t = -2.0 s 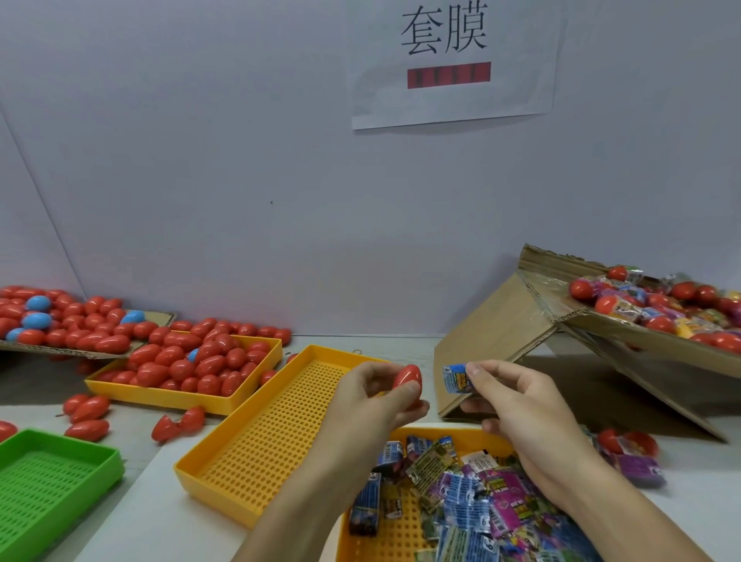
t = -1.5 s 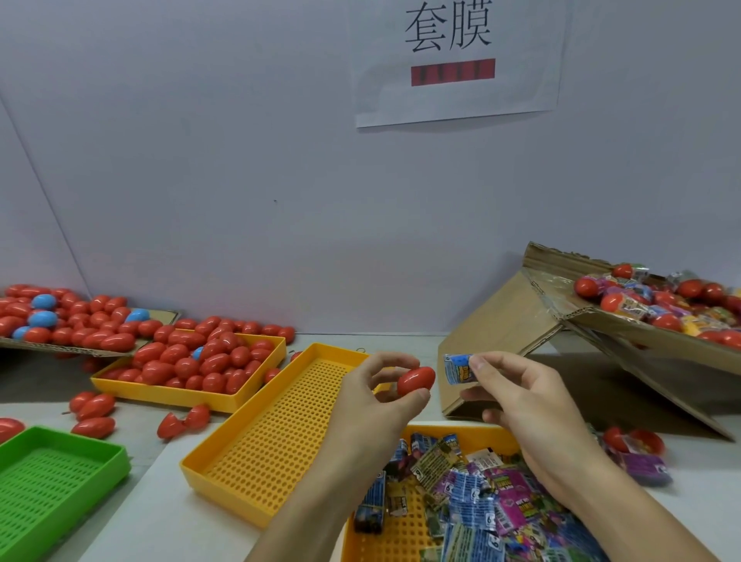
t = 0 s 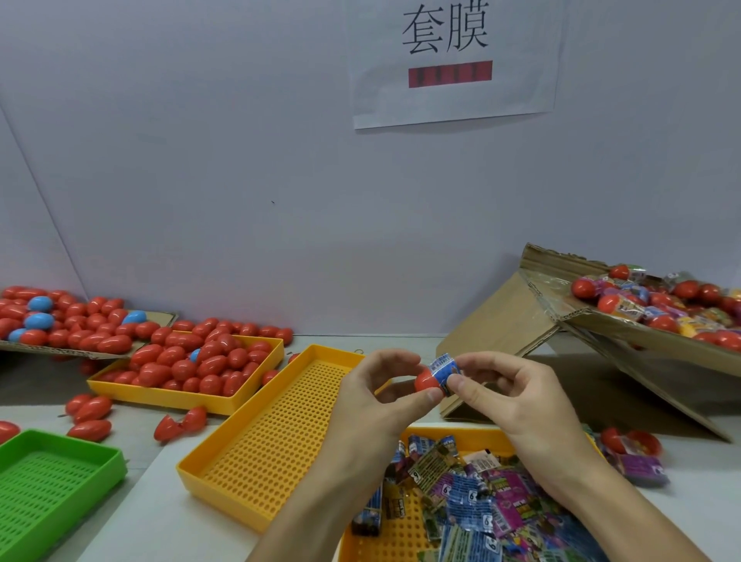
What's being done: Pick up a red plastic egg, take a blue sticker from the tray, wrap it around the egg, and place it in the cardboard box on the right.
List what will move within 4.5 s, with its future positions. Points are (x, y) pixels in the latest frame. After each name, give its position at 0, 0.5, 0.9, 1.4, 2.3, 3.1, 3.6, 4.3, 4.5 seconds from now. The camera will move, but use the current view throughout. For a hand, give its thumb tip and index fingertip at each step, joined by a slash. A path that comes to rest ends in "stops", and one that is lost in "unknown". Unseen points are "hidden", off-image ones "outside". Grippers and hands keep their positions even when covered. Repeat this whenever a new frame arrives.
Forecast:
red plastic egg: (431, 379) (440, 391) (438, 392) (435, 393) (426, 385) (431, 378) (427, 375) stops
blue printed sleeve sticker: (445, 371) (456, 388) (454, 388) (448, 390) (443, 377) (447, 377) (434, 363) stops
left hand: (443, 395)/(423, 364) (450, 410)/(433, 371) (451, 411)/(434, 370) (449, 409)/(433, 370) (441, 392)/(438, 371) (440, 396)/(445, 373) (431, 371)/(433, 364) (423, 365)/(443, 360) (424, 373)/(434, 356)
right hand: (453, 380)/(449, 364) (462, 366)/(445, 368) (464, 370)/(444, 368) (458, 373)/(445, 371) (436, 390)/(438, 362) (427, 385)/(434, 363) (441, 378)/(434, 361) (432, 385)/(441, 359) (428, 384)/(441, 355)

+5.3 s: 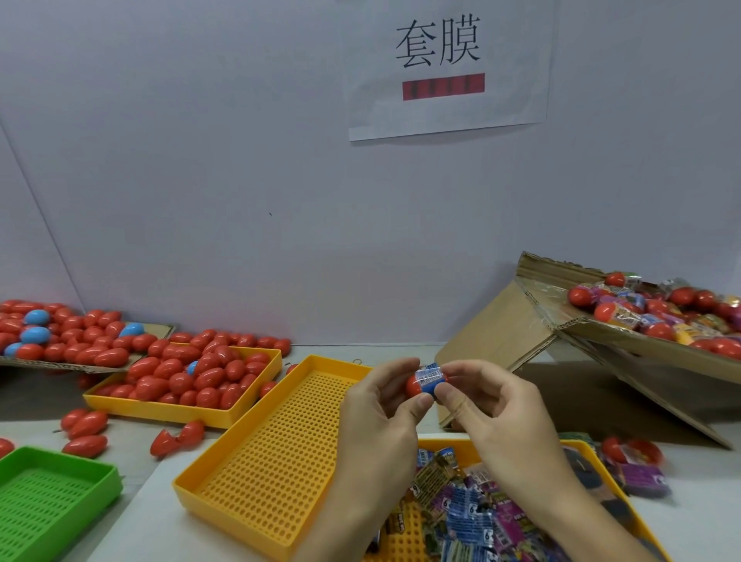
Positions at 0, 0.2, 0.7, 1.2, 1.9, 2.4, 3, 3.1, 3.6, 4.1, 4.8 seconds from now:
red plastic egg: (423, 382) (423, 382) (427, 377) (427, 373) (421, 380) (430, 387) (434, 394) (434, 395) (431, 393) (431, 389) (425, 389)
blue printed sleeve sticker: (430, 379) (430, 379) (432, 375) (433, 369) (430, 371) (435, 377) (435, 382) (435, 385) (432, 395) (431, 394) (423, 396)
left hand: (428, 395)/(425, 357) (429, 394)/(426, 355) (431, 386)/(453, 370) (440, 377)/(445, 365) (442, 386)/(434, 374) (422, 378)/(425, 369) (427, 376)/(456, 395) (427, 374)/(464, 403) (422, 371)/(454, 401) (415, 371)/(459, 404) (426, 390)/(429, 392)
right hand: (439, 389)/(437, 370) (439, 391)/(439, 360) (442, 392)/(439, 362) (441, 390)/(437, 356) (438, 386)/(437, 366) (421, 399)/(440, 368) (424, 405)/(432, 375) (425, 405)/(435, 372) (417, 420)/(422, 387) (418, 412)/(420, 387) (409, 410)/(418, 380)

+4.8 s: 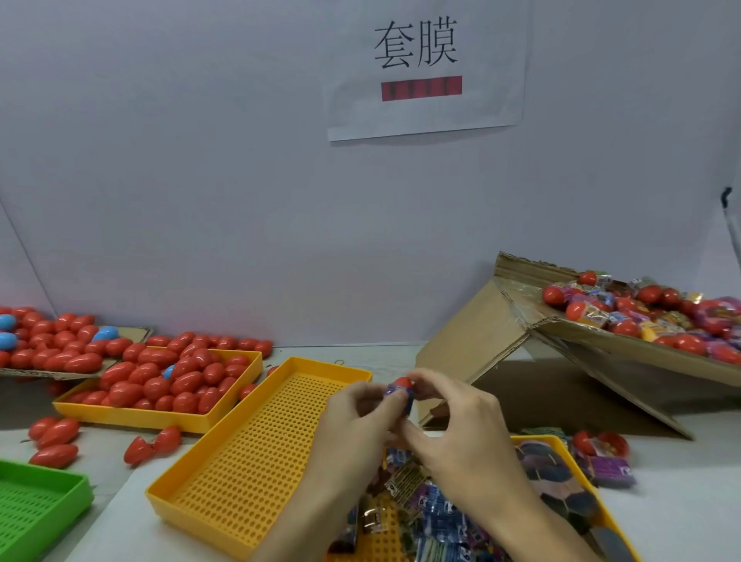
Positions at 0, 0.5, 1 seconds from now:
red plastic egg: (402, 389) (490, 249) hidden
blue printed sleeve sticker: (399, 396) (495, 243) hidden
left hand: (403, 390)/(406, 392) (549, 251)/(504, 262) (385, 418)/(398, 415)
right hand: (386, 411)/(394, 380) (417, 392)/(424, 353) (426, 393)/(413, 387)

